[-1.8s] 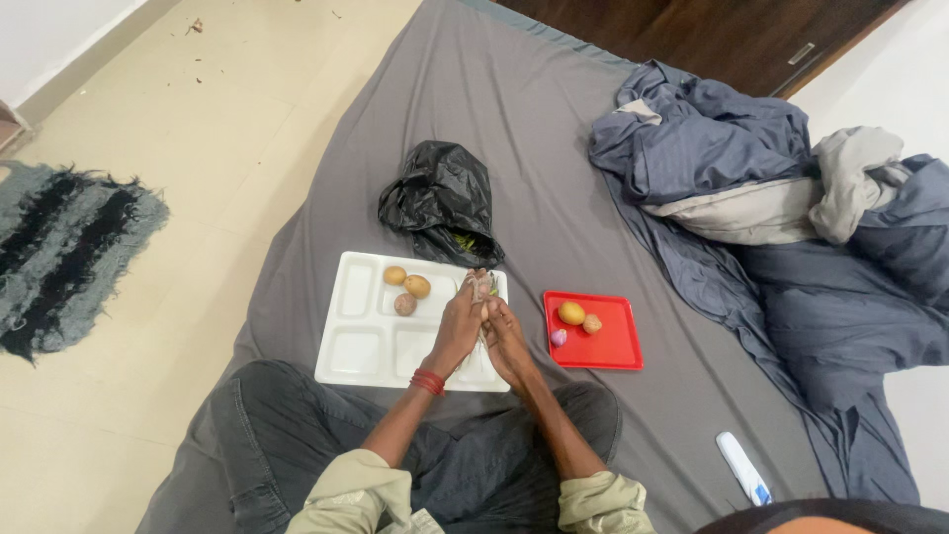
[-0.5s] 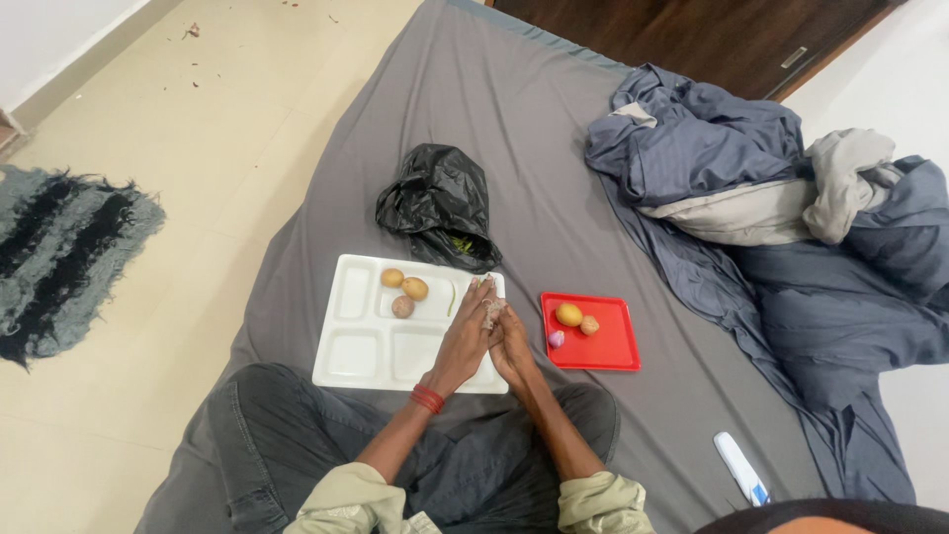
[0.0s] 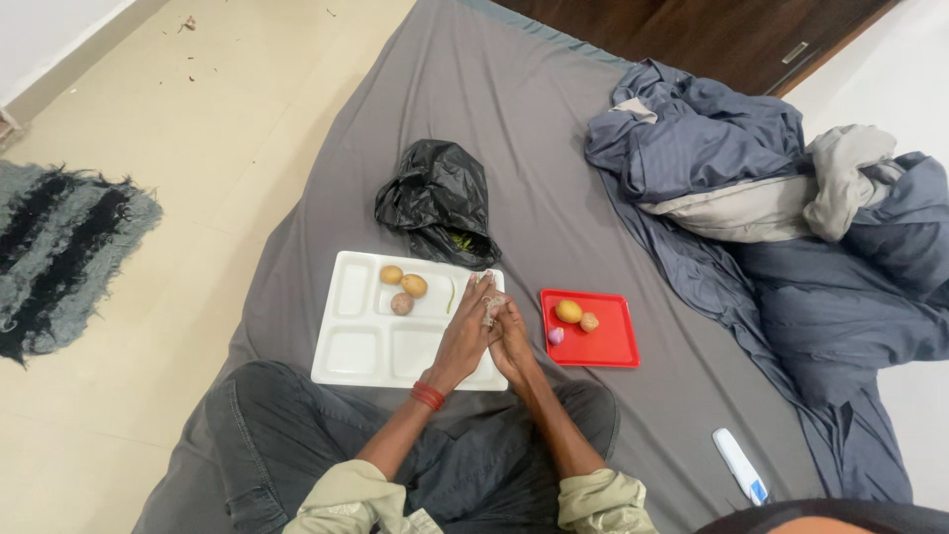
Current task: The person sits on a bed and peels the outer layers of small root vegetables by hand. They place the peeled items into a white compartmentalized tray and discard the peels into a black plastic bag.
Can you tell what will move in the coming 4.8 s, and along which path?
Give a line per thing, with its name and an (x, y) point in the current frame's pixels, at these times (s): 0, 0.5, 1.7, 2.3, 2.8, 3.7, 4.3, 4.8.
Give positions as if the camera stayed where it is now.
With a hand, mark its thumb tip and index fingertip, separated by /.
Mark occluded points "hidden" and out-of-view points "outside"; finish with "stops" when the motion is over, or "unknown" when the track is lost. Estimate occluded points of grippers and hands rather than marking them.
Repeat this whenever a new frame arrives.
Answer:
beige cloth rag: (494, 306) (490, 304) (487, 307) (489, 307) (489, 303) (477, 296) (496, 309) (498, 312)
left hand: (498, 321)/(496, 288) (485, 312)/(490, 280) (489, 316)/(490, 290) (500, 320)/(496, 289) (500, 320)/(496, 292) (483, 287)/(486, 284) (483, 319)/(495, 293) (500, 327)/(495, 296)

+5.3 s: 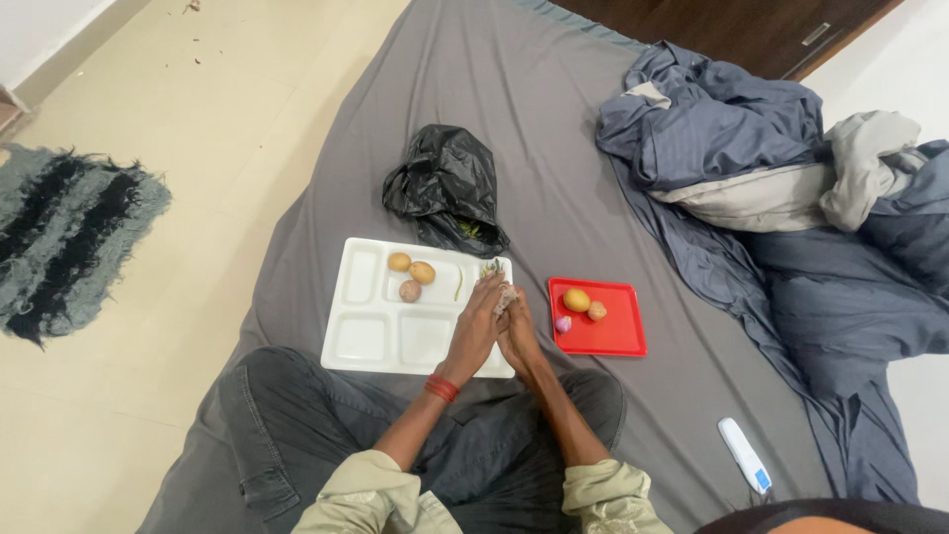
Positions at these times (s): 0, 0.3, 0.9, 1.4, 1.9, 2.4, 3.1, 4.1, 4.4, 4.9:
beige cloth rag: (506, 298) (494, 287) (507, 295) (507, 295) (512, 297) (493, 285) (506, 301) (510, 298) (497, 288) (491, 284)
left hand: (507, 310)/(507, 282) (486, 289)/(492, 272) (504, 310)/(501, 274) (491, 302)/(503, 280) (503, 301)/(512, 278) (484, 288)/(493, 270) (499, 304)/(509, 283) (510, 306)/(511, 284) (499, 291)/(500, 277) (487, 287)/(490, 271)

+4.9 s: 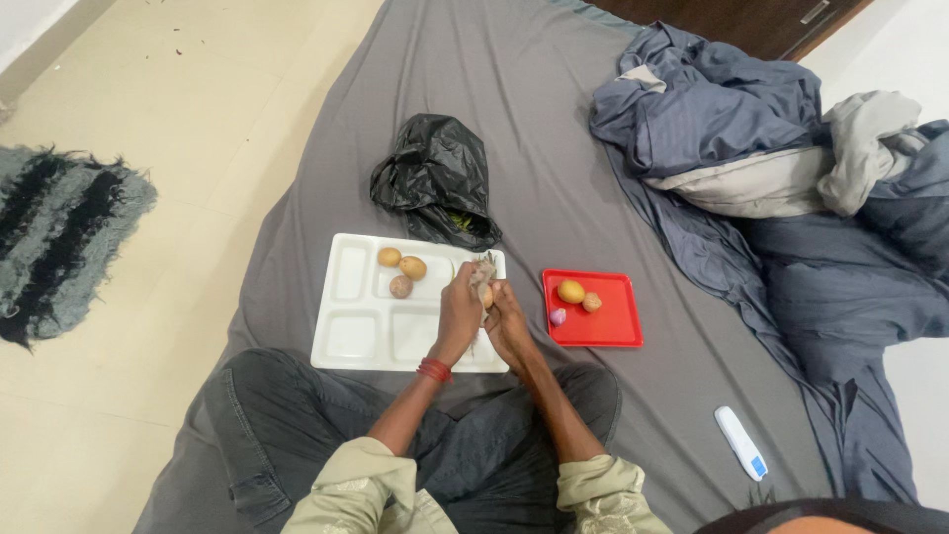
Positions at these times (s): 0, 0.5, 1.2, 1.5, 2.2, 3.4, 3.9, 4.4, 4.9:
beige cloth rag: (480, 277) (498, 289) (487, 281) (498, 297) (493, 301) (486, 286) (498, 293) stops
left hand: (477, 280)/(479, 264) (490, 298)/(499, 271) (481, 286)/(490, 267) (482, 304)/(501, 276) (490, 305)/(497, 282) (477, 286)/(489, 270) (494, 294)/(500, 270) (495, 303)/(504, 278) (486, 301)/(497, 274)

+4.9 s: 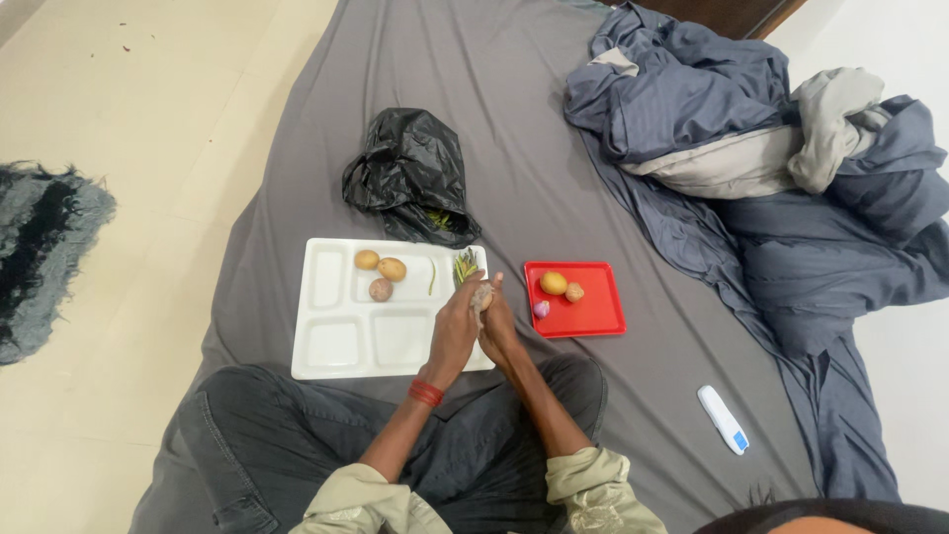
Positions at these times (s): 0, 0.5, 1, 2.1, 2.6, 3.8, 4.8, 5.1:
beige cloth rag: (482, 298) (484, 297) (464, 292) (420, 313) (421, 314) (423, 319) (446, 302) (444, 312)
small pale potato: hidden hidden (480, 302) (440, 285) (428, 285) (428, 285) (428, 285) hidden
left hand: (470, 303)/(481, 275) (479, 300)/(482, 279) (462, 290)/(465, 278) (412, 289)/(414, 290) (412, 289)/(416, 291) (415, 298)/(416, 293) (441, 275)/(449, 276) (444, 284)/(446, 283)
right hand: (501, 278)/(468, 280) (495, 282)/(467, 284) (489, 283)/(467, 292) (432, 295)/(429, 272) (438, 283)/(428, 263) (781, 169)/(782, 155) (797, 336)/(791, 304) (506, 260)/(497, 253)

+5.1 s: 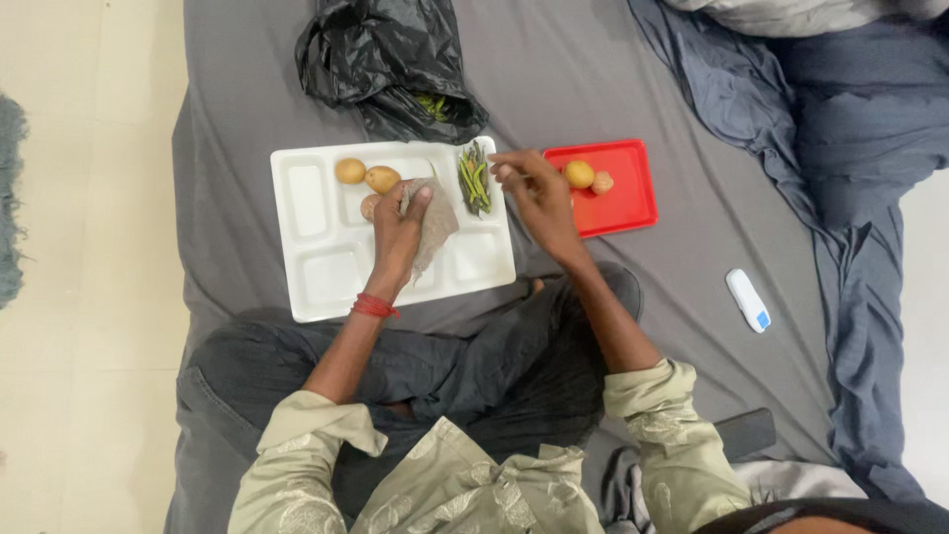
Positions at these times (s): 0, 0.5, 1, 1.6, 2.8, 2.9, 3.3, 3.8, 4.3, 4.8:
beige cloth rag: (432, 223) (418, 176) (414, 168) (410, 164) (412, 170) (410, 170) (412, 166) (416, 173) (424, 202) (431, 211)
few green bean pods: hidden hidden hidden hidden (422, 99) (423, 98) (418, 91) (439, 149) (435, 172) (428, 173)
left hand: (428, 190)/(430, 186) (407, 167)/(406, 152) (397, 154)/(397, 141) (396, 149)/(396, 136) (399, 151)/(399, 141) (398, 150)/(399, 140) (399, 150)/(402, 140) (401, 165)/(409, 158) (412, 186)/(419, 173) (419, 203)/(421, 184)
right hand: (503, 161)/(491, 151) (441, 122)/(417, 107) (417, 81)/(399, 57) (401, 84)/(398, 77) (437, 98)/(431, 82) (436, 98)/(433, 86) (431, 91)/(431, 82) (452, 157)/(452, 156) (446, 186)/(445, 186) (441, 185)/(442, 183)

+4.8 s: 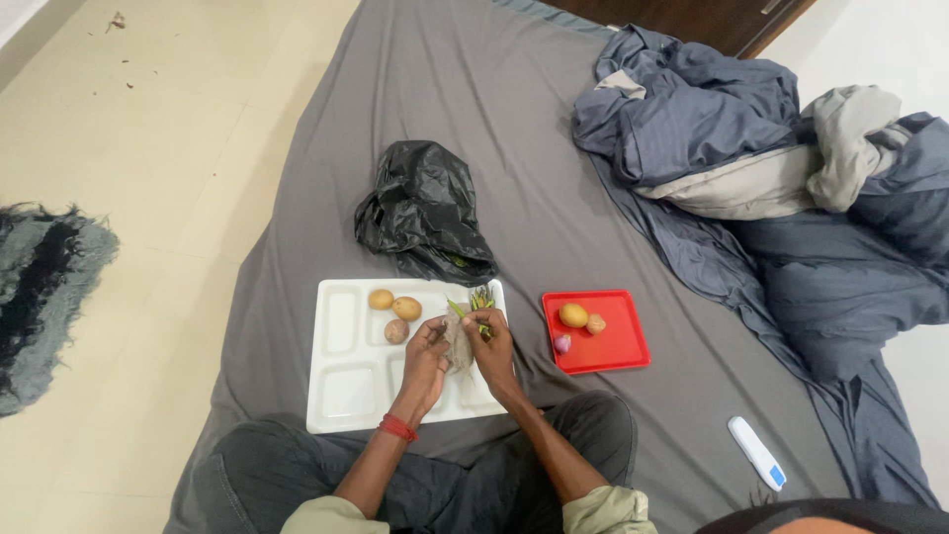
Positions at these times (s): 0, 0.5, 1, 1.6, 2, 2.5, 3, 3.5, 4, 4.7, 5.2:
right hand: (467, 321)/(468, 320) (468, 323)/(469, 321) (471, 332)/(466, 324) (468, 336)/(465, 326) (465, 338)/(464, 329) (466, 337)/(462, 329) (467, 335)/(465, 328) (468, 335)/(464, 329) (471, 340)/(469, 333) stops

